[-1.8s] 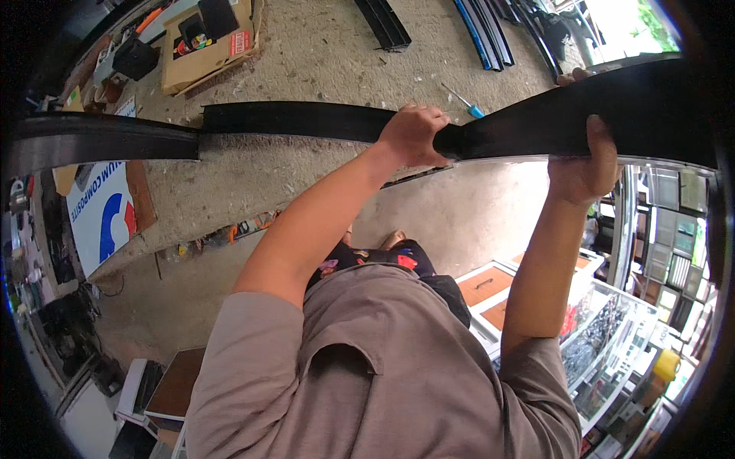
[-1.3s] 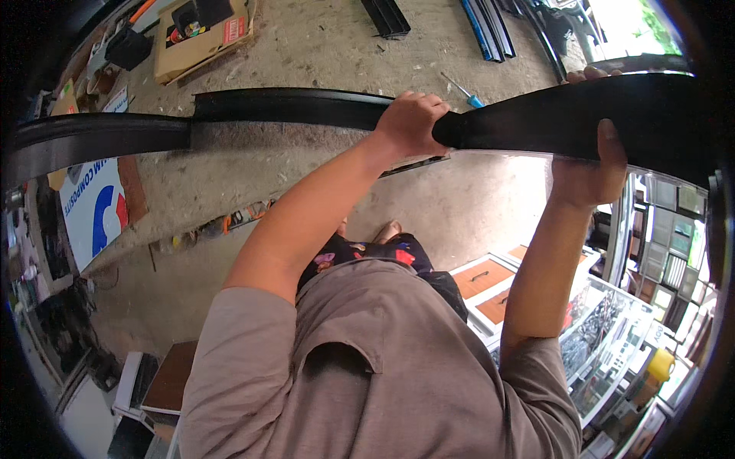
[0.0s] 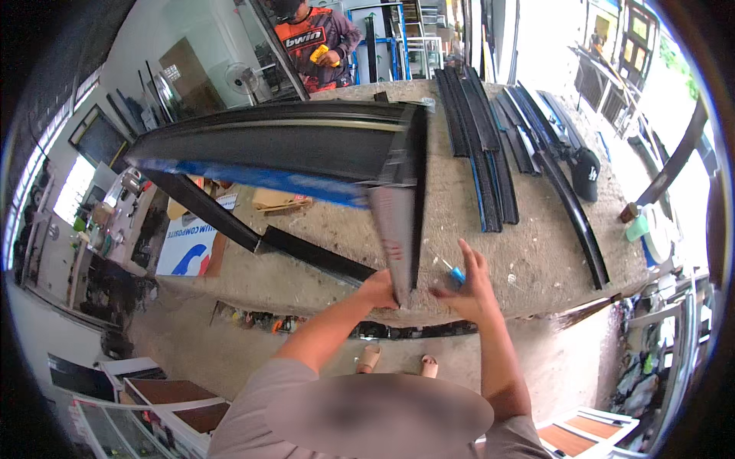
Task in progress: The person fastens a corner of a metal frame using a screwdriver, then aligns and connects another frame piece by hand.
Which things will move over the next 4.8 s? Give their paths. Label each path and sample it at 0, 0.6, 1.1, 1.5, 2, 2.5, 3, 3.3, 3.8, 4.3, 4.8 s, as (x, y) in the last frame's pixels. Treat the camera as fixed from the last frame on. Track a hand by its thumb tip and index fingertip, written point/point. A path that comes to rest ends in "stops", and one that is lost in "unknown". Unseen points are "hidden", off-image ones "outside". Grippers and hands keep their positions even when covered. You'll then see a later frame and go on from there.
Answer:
blue-handled screwdriver: (455, 272) (454, 281) (459, 327) (425, 333) (414, 346) (428, 344) (440, 343) (442, 338) (433, 343) (433, 334) (439, 329)
black metal frame with white and blue tape: (400, 224) (275, 240) (263, 252) (263, 245) (268, 240) (267, 241) (254, 249) (252, 270) (315, 299) (323, 315) (335, 311)
left hand: (400, 306)/(411, 285) (402, 314)/(404, 287) (405, 315)/(405, 287) (403, 313)/(404, 286) (401, 315)/(401, 289) (403, 315)/(404, 286) (405, 318)/(404, 291) (380, 316)/(379, 303) (391, 326)/(401, 293) (395, 323)/(406, 292) (397, 321)/(410, 292)
right hand: (440, 291)/(468, 241) (462, 298)/(466, 281) (466, 336)/(469, 329) (430, 346)/(430, 340) (417, 357)/(418, 351) (434, 355)/(437, 350) (449, 351)/(451, 346) (455, 342)/(453, 337) (447, 343)/(446, 338) (447, 335)/(447, 332) (449, 333)/(452, 321)

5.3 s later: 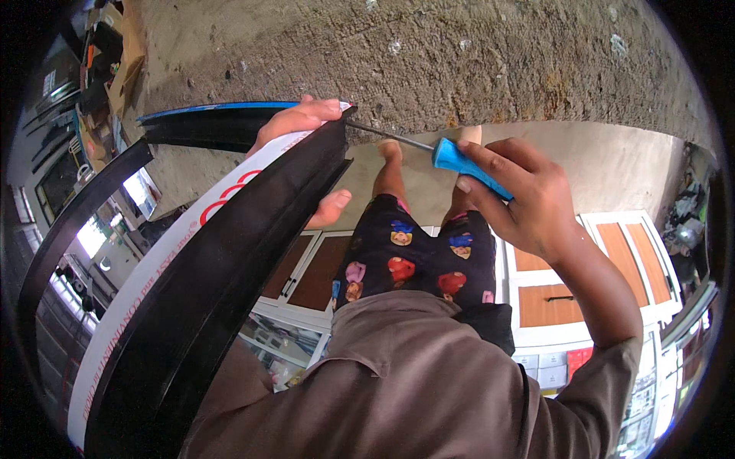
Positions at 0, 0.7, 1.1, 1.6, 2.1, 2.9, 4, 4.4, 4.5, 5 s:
blue-handled screwdriver: (443, 153) (447, 149) (443, 164) (437, 160) (447, 162) (434, 195) (457, 210) (454, 215) (445, 207) (454, 205)
black metal frame with white and blue tape: (218, 264) (216, 251) (217, 255) (236, 250) (270, 259) (275, 222) (315, 219) (309, 214) (310, 214) (306, 231)
left hand: (347, 193)/(323, 114) (339, 190)/(312, 117) (343, 202)/(323, 124) (245, 354)/(146, 277) (225, 403)/(150, 370) (287, 315)/(230, 239) (309, 311)/(268, 273) (282, 299)/(244, 251) (299, 301)/(257, 252) (357, 196)/(349, 147)
right hand: (469, 182)/(467, 147) (478, 175)/(472, 140) (471, 190)/(467, 157) (465, 187)/(458, 154) (471, 183)/(461, 144) (467, 235)/(467, 187) (481, 236)/(473, 202) (459, 193)/(467, 239) (461, 210)/(471, 236) (481, 239)/(465, 205)

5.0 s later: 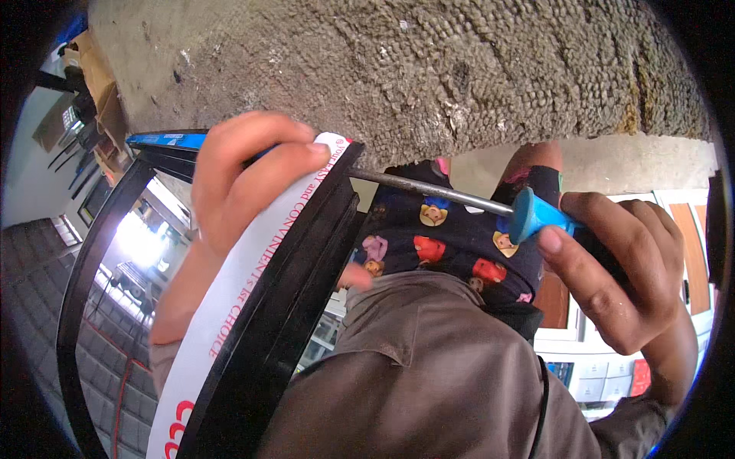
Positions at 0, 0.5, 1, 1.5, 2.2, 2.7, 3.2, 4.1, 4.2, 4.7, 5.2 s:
blue-handled screwdriver: (526, 215) (517, 225) (503, 181) (519, 194) (500, 187) (508, 220) (497, 217) (506, 210) (509, 220) (506, 231) (503, 238)
black metal frame with white and blue tape: (264, 304) (249, 300) (227, 314) (252, 305) (244, 340) (245, 311) (247, 324) (254, 309) (257, 314) (259, 321) (260, 330)
left hand: (356, 218)/(314, 141) (309, 185)/(325, 138) (310, 177)/(323, 137) (316, 181)/(328, 138) (328, 184)/(342, 146) (331, 184)/(336, 136) (315, 193)/(322, 148) (318, 195)/(323, 146) (318, 198)/(325, 148) (320, 207)/(327, 167) (325, 226)/(320, 185)
right hand: (566, 266)/(550, 226) (559, 262)/(547, 186) (536, 216)/(539, 198) (559, 242)/(562, 175) (573, 259)/(577, 217) (556, 270)/(550, 222) (537, 218)/(533, 240) (537, 255)/(567, 200) (540, 261)/(571, 212) (545, 267)/(561, 233) (534, 263)/(544, 271)

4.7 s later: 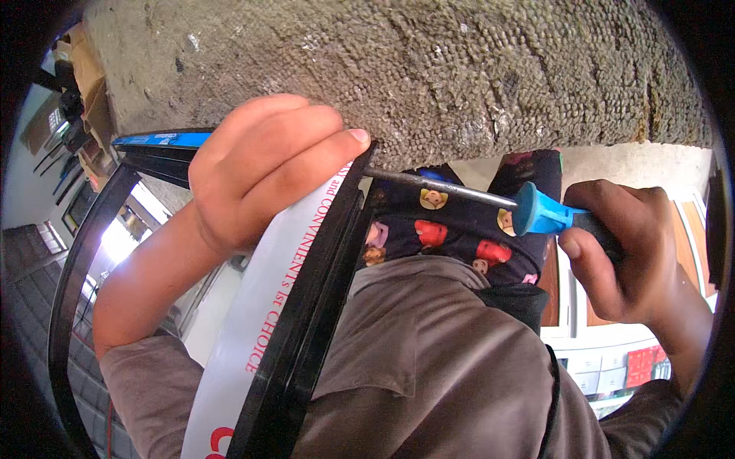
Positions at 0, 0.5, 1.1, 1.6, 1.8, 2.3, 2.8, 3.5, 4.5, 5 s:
blue-handled screwdriver: (527, 209) (523, 217) (521, 230) (478, 170) (477, 144) (452, 138) (464, 134) (486, 151) (477, 136) (481, 137)
black metal frame with white and blue tape: (276, 316) (274, 327) (281, 334) (223, 256) (176, 234) (160, 217) (176, 215) (227, 258) (211, 238) (217, 232)
left hand: (341, 185)/(354, 140) (339, 211)/(347, 158) (339, 222)/(344, 164) (342, 132)/(330, 47) (333, 120)/(319, 33) (329, 98)/(316, 13) (333, 101)/(318, 18) (339, 134)/(325, 62) (336, 121)/(322, 47) (337, 121)/(325, 52)
right hand: (568, 240)/(578, 209) (558, 237)/(561, 248) (554, 221)/(561, 266) (516, 182)/(507, 194) (510, 164)/(491, 153) (491, 150)/(473, 140) (502, 158)/(489, 123) (512, 140)/(515, 148) (525, 163)/(522, 177) (513, 153)/(508, 153)

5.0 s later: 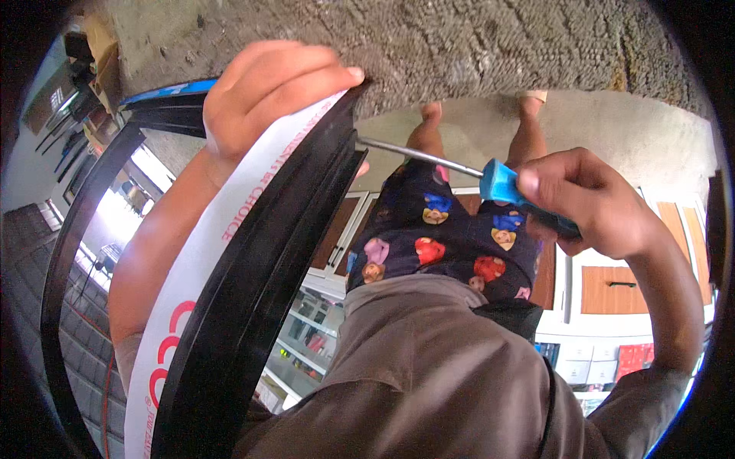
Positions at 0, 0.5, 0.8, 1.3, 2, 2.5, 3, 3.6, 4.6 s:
blue-handled screwdriver: (493, 180) (492, 196) (491, 199) (495, 195) (508, 220) (506, 225) (507, 209) (509, 184) (504, 193)
black metal frame with white and blue tape: (230, 264) (231, 274) (229, 277) (225, 256) (250, 294) (250, 293) (249, 292) (251, 271) (253, 258)
left hand: (352, 150)/(348, 82) (343, 146)/(349, 89) (349, 166)/(340, 95) (366, 151)/(362, 74) (364, 168)/(367, 100) unknown
right hand: (522, 206)/(516, 197) (544, 226)/(536, 181) (530, 240)/(527, 196) (538, 236)/(532, 193) (531, 257)/(535, 210) (536, 266)/(536, 207) (560, 262)/(552, 172) (556, 221)/(542, 169) (538, 212)/(532, 200)

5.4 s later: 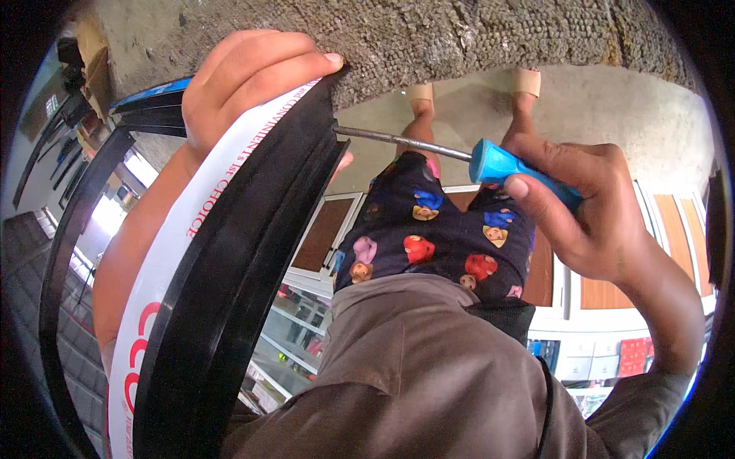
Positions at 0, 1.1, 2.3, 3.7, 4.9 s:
blue-handled screwdriver: (483, 161) (491, 133) (501, 112) hidden hidden
black metal frame with white and blue tape: (209, 258) (192, 268) (188, 259) hidden hidden
left hand: (343, 134)/(332, 55) (344, 139)/(328, 49) (339, 134)/(340, 36) (292, 169)/(260, 101) (260, 160)/(208, 91)
right hand: (516, 190)/(509, 150) (542, 170)/(531, 125) (542, 134)/(538, 120) unknown

